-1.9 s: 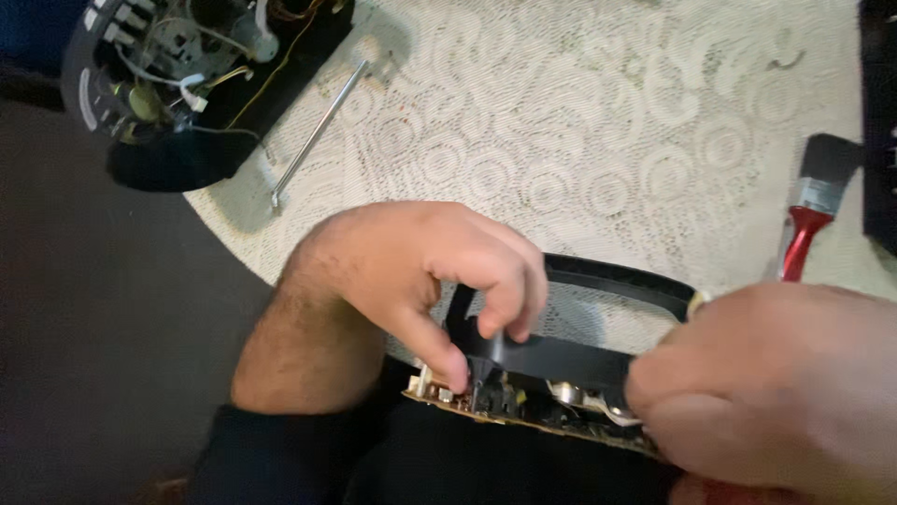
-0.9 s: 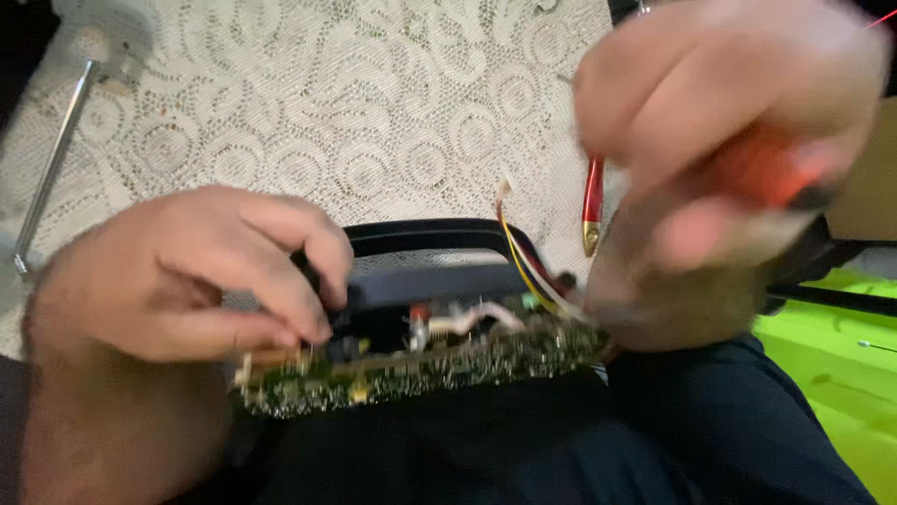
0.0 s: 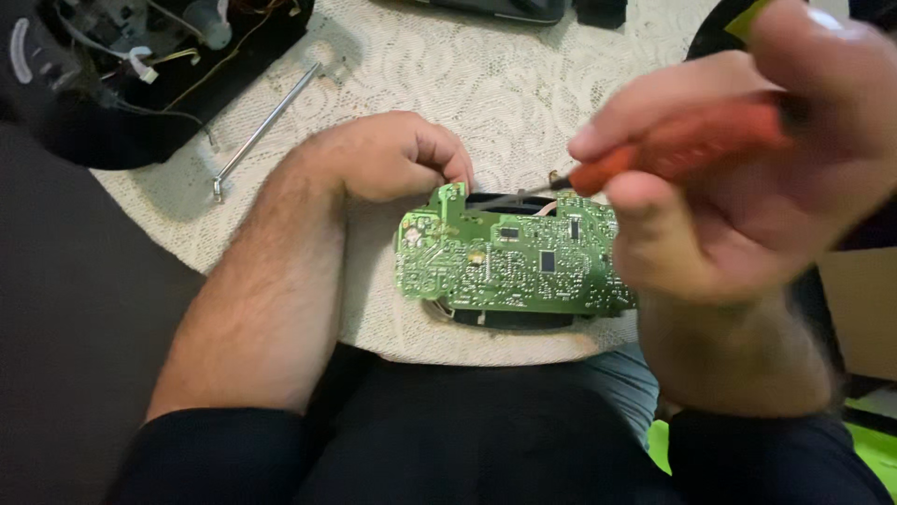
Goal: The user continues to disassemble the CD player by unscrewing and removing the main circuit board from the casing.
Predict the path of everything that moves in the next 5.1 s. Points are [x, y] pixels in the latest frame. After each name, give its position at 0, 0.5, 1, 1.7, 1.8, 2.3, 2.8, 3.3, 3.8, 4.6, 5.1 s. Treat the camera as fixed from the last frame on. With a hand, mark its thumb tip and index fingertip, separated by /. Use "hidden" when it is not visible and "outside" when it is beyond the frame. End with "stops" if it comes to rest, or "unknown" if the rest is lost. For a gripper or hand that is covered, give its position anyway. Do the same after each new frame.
orange-handled screwdriver: [624, 164] [544, 121] [550, 114] [517, 85] [506, 87] [494, 74] [496, 55] [508, 62] [506, 59] [524, 73] [505, 86]
left hand: [428, 187]/[462, 200] [437, 190]/[459, 202] [438, 190]/[454, 202] [437, 220]/[460, 203] [432, 241]/[459, 206] [432, 240]/[463, 207] [436, 239]/[460, 209] [432, 242]/[459, 208] [445, 184]/[425, 197] [453, 185]/[454, 195] [449, 180]/[462, 170]
right hand: [618, 174]/[773, 21] [542, 121]/[614, 14] [551, 107]/[623, 4] [559, 61]/outside [531, 43]/[526, 8] [539, 11]/outside outside outside/[493, 28] outside outside outside/[541, 3]

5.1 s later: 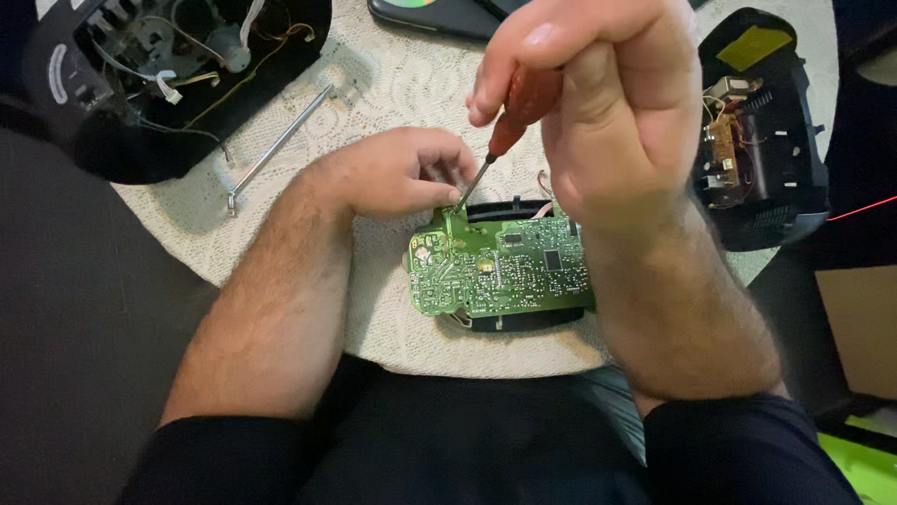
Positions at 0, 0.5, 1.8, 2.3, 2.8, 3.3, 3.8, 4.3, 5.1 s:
orange-handled screwdriver: [514, 119] [521, 115] [490, 92] [483, 85] [509, 96] [493, 83] [590, 93] [889, 163] [745, 142]
small metal screw: hidden hidden hidden hidden hidden [461, 220] [464, 219] [461, 126] [476, 109]
left hand: [457, 199]/[470, 189] [488, 205]/[486, 199] [483, 196]/[468, 183] [488, 202]/[460, 185] [486, 202]/[480, 179] [459, 229]/[443, 202] [463, 224]/[456, 221] [453, 130]/[457, 126] [455, 120]/[458, 117]
right hand: [589, 45]/[546, 50] [509, 125]/[534, 57] [454, 118]/[475, 18] [466, 123]/[486, 20] [455, 120]/[471, 26] [473, 117]/outside [538, 109]/[616, 32] [858, 185]/outside [735, 106]/[759, 127]

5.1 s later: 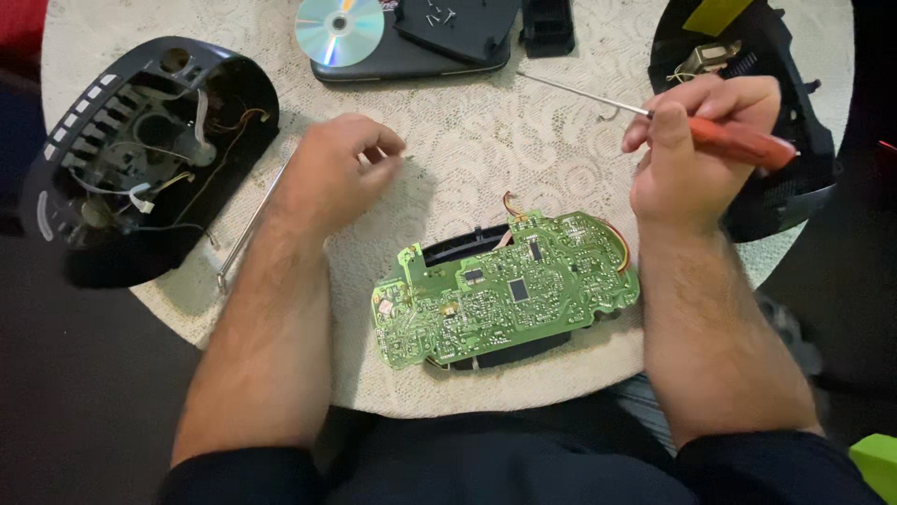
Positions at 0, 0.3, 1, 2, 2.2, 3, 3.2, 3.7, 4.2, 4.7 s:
orange-handled screwdriver: [694, 129] [737, 123] [711, 70] [687, 107] [666, 108] [625, 85] [643, 143] [667, 104] stops
small metal screw: [404, 156] hidden hidden hidden hidden [398, 134] [398, 134] hidden hidden hidden
left hand: [399, 164]/[403, 158] [455, 289]/[483, 233] [463, 339]/[496, 248] [481, 387]/[506, 240] [487, 384]/[508, 238] [478, 388]/[508, 241] [477, 386]/[506, 242] [470, 386]/[507, 245] [473, 390]/[509, 241] [463, 392]/[505, 246]
right hand: [671, 95]/[708, 109] [735, 126]/[741, 98] [745, 31]/outside [695, 102]/[802, 10] [690, 102]/[788, 7] [753, 50]/outside [761, 116]/[722, 88] [753, 82]/[733, 30] [758, 94]/[720, 28] [705, 108]/[677, 78]

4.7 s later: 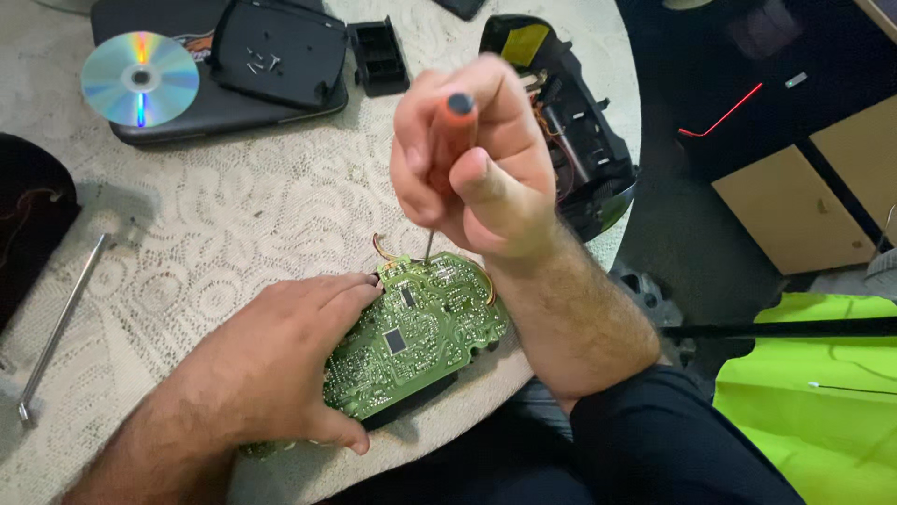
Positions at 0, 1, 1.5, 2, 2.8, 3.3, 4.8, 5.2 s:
orange-handled screwdriver: [448, 161] [455, 144] [447, 161] [435, 167] [430, 164] [439, 164] [495, 78] [463, 93]
small metal screw: hidden [419, 263] [419, 263] [419, 263] [419, 263] [419, 263] [251, 191] [236, 198]
left hand: [361, 457]/[374, 292] [362, 462]/[374, 290] [371, 369]/[366, 284] [427, 227]/[436, 237] [438, 238]/[420, 234] [453, 243]/[429, 225] [243, 199]/[250, 194] [231, 200]/[232, 197]
right hand: [470, 164]/[450, 133] [426, 183]/[460, 75] [445, 201]/[424, 103] [445, 178]/[411, 119] [436, 194]/[419, 136] [421, 228]/[404, 167] [482, 95]/[479, 27] [447, 111]/[442, 53]

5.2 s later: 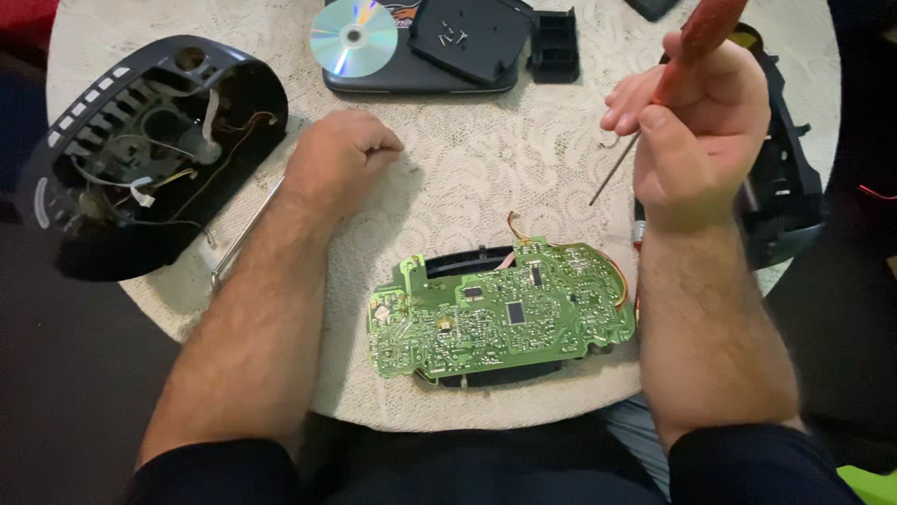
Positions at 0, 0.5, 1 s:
orange-handled screwdriver: [670, 87] [668, 79] [650, 81]
small metal screw: [402, 151] [413, 169] [413, 169]
left hand: [397, 152]/[397, 150] [400, 164]/[400, 162] [489, 402]/[524, 274]
right hand: [642, 103]/[666, 42] [649, 92]/[669, 42] [634, 95]/[658, 59]

